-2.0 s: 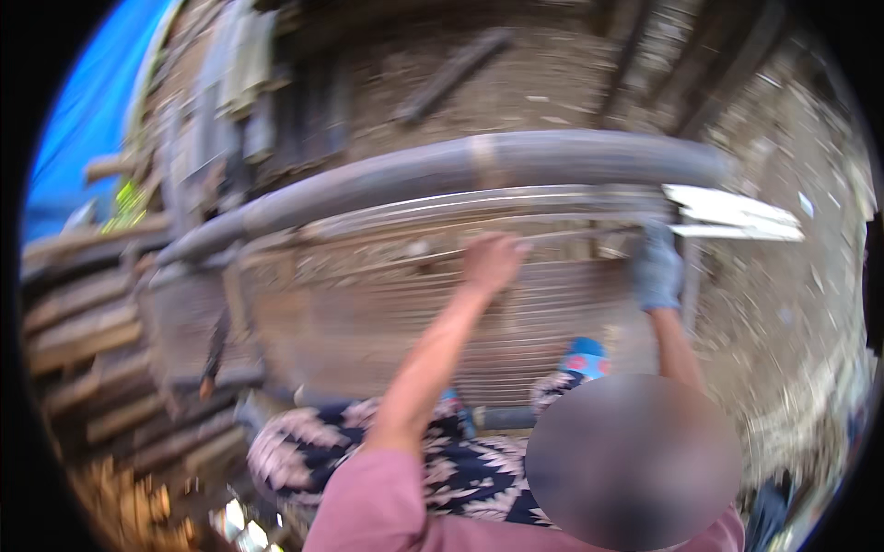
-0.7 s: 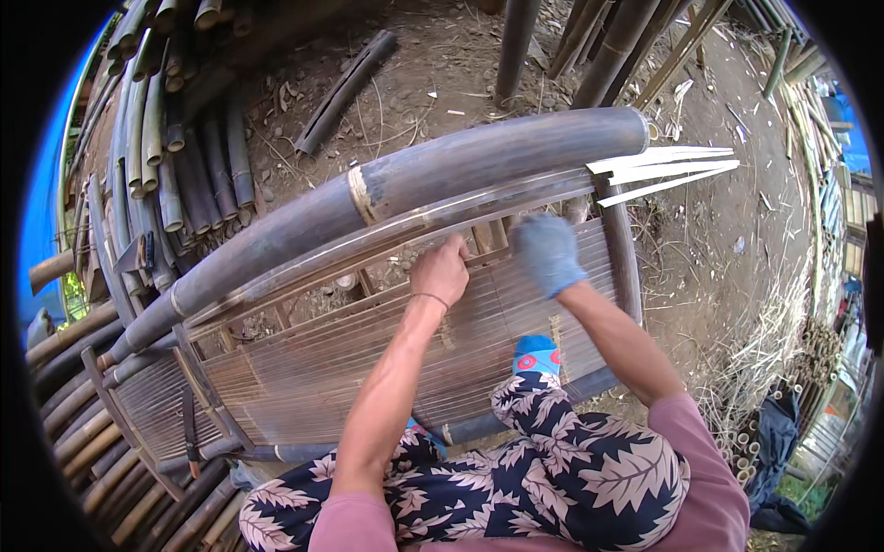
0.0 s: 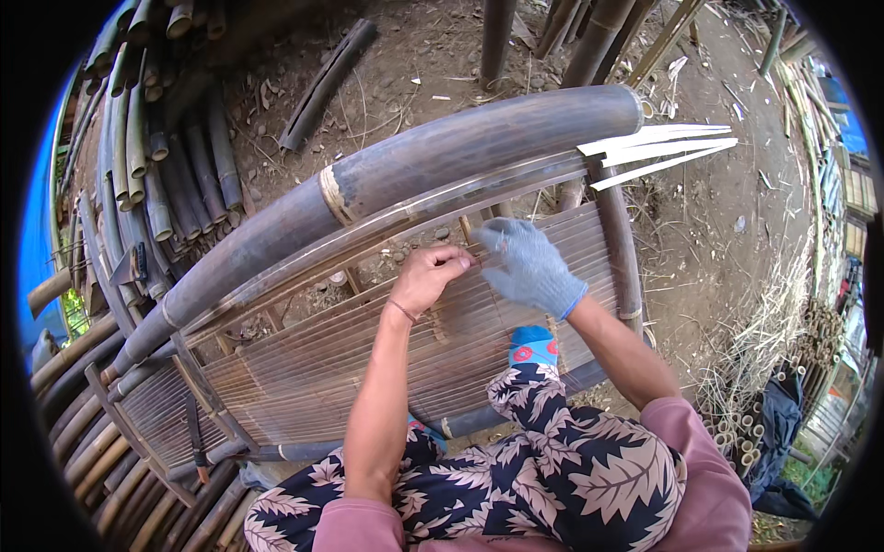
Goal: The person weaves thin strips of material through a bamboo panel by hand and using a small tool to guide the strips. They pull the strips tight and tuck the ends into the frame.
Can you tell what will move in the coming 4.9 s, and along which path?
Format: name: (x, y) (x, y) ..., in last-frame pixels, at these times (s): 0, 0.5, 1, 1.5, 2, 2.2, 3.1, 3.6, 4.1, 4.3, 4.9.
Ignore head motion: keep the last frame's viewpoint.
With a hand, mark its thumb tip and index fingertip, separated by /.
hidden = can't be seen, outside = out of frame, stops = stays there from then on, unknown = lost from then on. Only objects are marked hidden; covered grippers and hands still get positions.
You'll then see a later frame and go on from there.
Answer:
thin reddish binding cord: (478, 262) (492, 264) (496, 264) (482, 254) (508, 271) (492, 291) (487, 274) (484, 274) (484, 270) (488, 262) (483, 261)
left hand: (467, 261)/(467, 261) (452, 235)/(451, 235) (571, 289)/(565, 284) (529, 297)/(522, 298) (492, 270)/(490, 276) (496, 282)/(491, 284) (553, 331)/(546, 326) (478, 253)/(467, 240) (464, 256)/(456, 260) (463, 255)/(454, 250) (467, 252)/(465, 255)
right hand: (491, 260)/(488, 238) (621, 349)/(610, 347) (624, 267)/(617, 257) (650, 422)/(656, 419) (748, 298)/(742, 296) (669, 367)/(669, 370) (580, 332)/(566, 319) (776, 391)/(781, 381) (498, 266)/(509, 253) (506, 272)/(515, 274) (494, 257)/(502, 255)

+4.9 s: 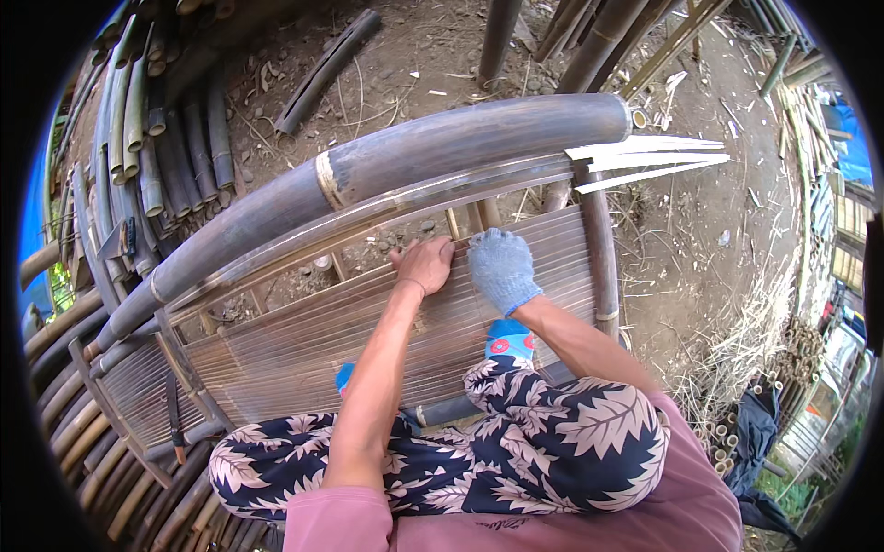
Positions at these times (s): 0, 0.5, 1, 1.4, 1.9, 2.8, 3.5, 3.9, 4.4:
thin reddish binding cord: (466, 254) (461, 262) (460, 249) (469, 266) (469, 276) stops
thin reddish binding cord: hidden hidden hidden hidden (356, 313) (351, 273) (361, 295) (361, 306) (333, 312)
left hand: (451, 245)/(449, 247) (456, 243)/(453, 250) (454, 247)/(453, 251) (437, 281)/(442, 265) (466, 306)/(463, 302) (355, 264)/(358, 256) (338, 262)/(344, 256) (353, 279)/(354, 285) (354, 278)/(356, 274)
right hand: (476, 251)/(485, 250) (476, 244)/(477, 251) (462, 283)/(465, 277) (524, 257)/(523, 262) (496, 321)/(500, 278) (364, 260)/(369, 255) (675, 448)/(678, 447) (513, 319)/(521, 291) (365, 321)/(375, 332)

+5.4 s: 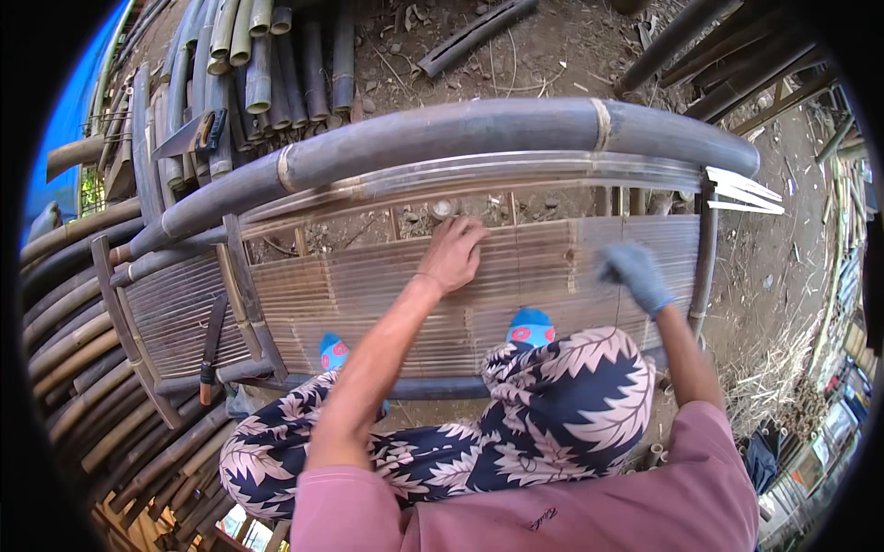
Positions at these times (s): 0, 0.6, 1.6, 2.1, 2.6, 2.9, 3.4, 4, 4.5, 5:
thin bamboo slat: (517, 226) (517, 226) (517, 226) (517, 226) (451, 236) (452, 236) (447, 236) (438, 235) stops
thin reddish binding cord: hidden hidden (396, 245) (405, 266) (406, 266) (403, 267) (402, 271) (405, 271) (390, 274) (390, 274)
left hand: (478, 249)/(484, 236) (478, 290)/(476, 282) (395, 241)/(400, 243) (387, 223)/(388, 215) (402, 243)/(400, 248) (405, 246)/(403, 245) (403, 246)/(405, 244) (344, 282)/(356, 266) (356, 299)/(357, 292) (305, 291)/(319, 279)
right hand: (612, 250)/(606, 265) (478, 306)/(483, 275) (399, 244)/(395, 227) (681, 425)/(682, 425) (436, 268)/(454, 249) (419, 286)/(431, 289) (434, 282)/(448, 286) (492, 251)/(491, 272) (430, 295)/(438, 256) (361, 298)/(370, 248)

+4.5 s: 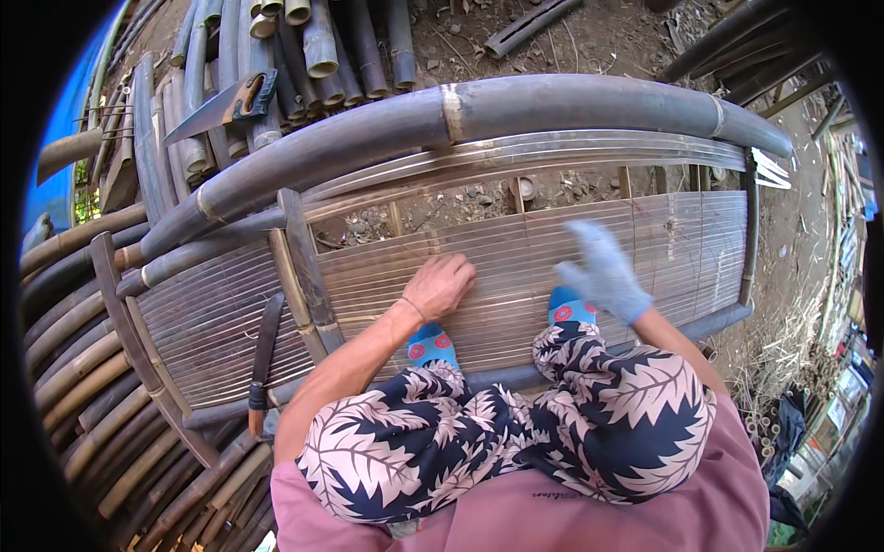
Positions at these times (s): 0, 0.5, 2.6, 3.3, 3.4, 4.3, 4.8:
thin bamboo slat: (566, 207) (566, 207) (543, 213) (547, 213) (551, 213) (543, 213) (543, 213)
thin reddish binding cord: hidden hidden (409, 262) (397, 243) (386, 242) (393, 266) (391, 252)
left hand: (468, 282)/(470, 274) (431, 272)/(451, 255) (402, 239)/(401, 230) (405, 242)/(406, 229) (405, 243)/(406, 232) (239, 413)/(241, 374) (238, 379)/(240, 344)
right hand: (566, 267)/(572, 226) (501, 275)/(508, 218) (605, 290)/(611, 271) (399, 245)/(405, 244) (378, 226)/(381, 235) (429, 244)/(440, 245) (426, 248)/(440, 253)

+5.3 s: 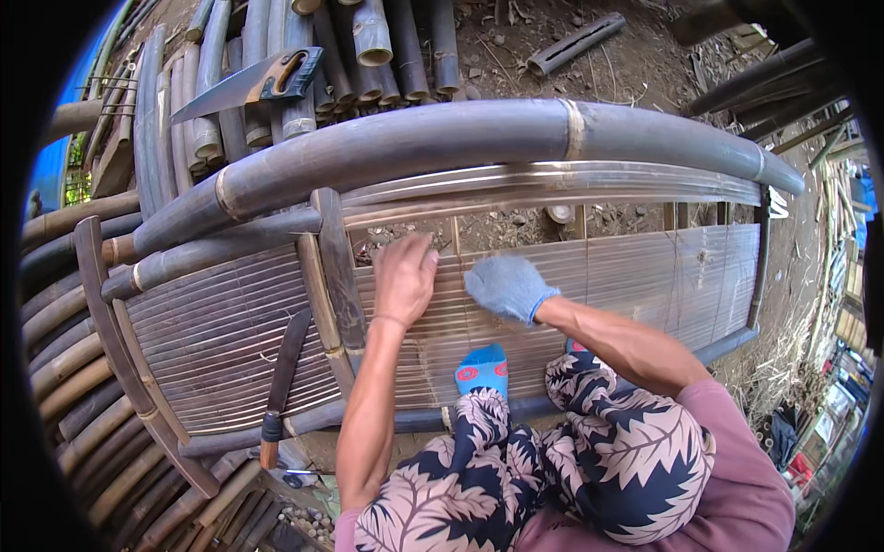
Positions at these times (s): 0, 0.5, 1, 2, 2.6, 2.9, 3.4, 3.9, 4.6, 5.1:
thin bamboo slat: hidden hidden (708, 214) (613, 230) (600, 230) (600, 230) (600, 230) (600, 230) (585, 230) (586, 233)
thin reddish binding cord: (461, 282) (469, 269) hidden hidden (459, 278) (446, 261) (450, 250) (455, 268) (461, 270) (461, 255)
left hand: (428, 256)/(424, 245) (447, 260)/(443, 240) (556, 216)/(530, 219) (442, 248)/(432, 231) (400, 238)/(407, 234) (415, 241)/(420, 234) (445, 246)/(442, 249) (436, 227)/(433, 223) (447, 252)/(444, 242) (451, 254)/(445, 261)
right hand: (471, 287)/(484, 286) (520, 268)/(518, 279) (717, 221)/(726, 210) (586, 262)/(594, 237) (663, 257)/(653, 253) (560, 225)/(567, 232) (468, 245)/(467, 235) (733, 380)/(732, 387) (488, 264)/(497, 257) (488, 243)/(485, 246)

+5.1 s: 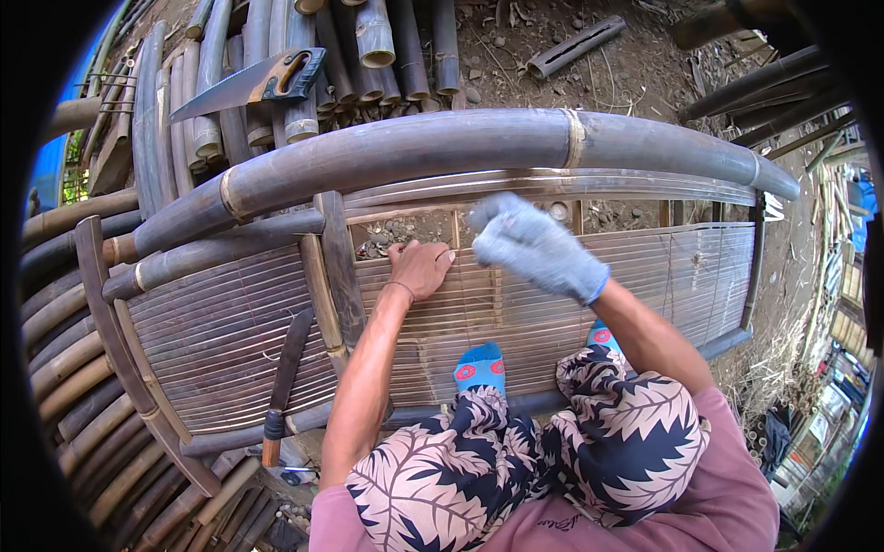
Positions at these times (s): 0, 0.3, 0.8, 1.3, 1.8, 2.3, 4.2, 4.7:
thin bamboo slat: (583, 236) (580, 235) (580, 236) (601, 232) stops
thin reddish binding cord: (581, 268) (581, 268) (581, 268) (581, 268) (587, 264) (553, 260) (579, 265) (570, 248)
thin reddish binding cord: (461, 257) (465, 276) (463, 274) hidden hidden hidden hidden hidden
left hand: (450, 254)/(445, 261) (450, 254)/(446, 261) (446, 253)/(440, 242) (585, 256)/(586, 245) (586, 281)/(580, 270) (530, 227)/(527, 222) (560, 248)/(553, 254) (564, 239)/(555, 249)
right hand: (488, 246)/(484, 249) (514, 277)/(522, 279) (564, 293)/(561, 301) (678, 311)/(688, 299) (607, 284)/(605, 276) (634, 222)/(635, 227) (601, 270)/(599, 269) (582, 273)/(583, 278)

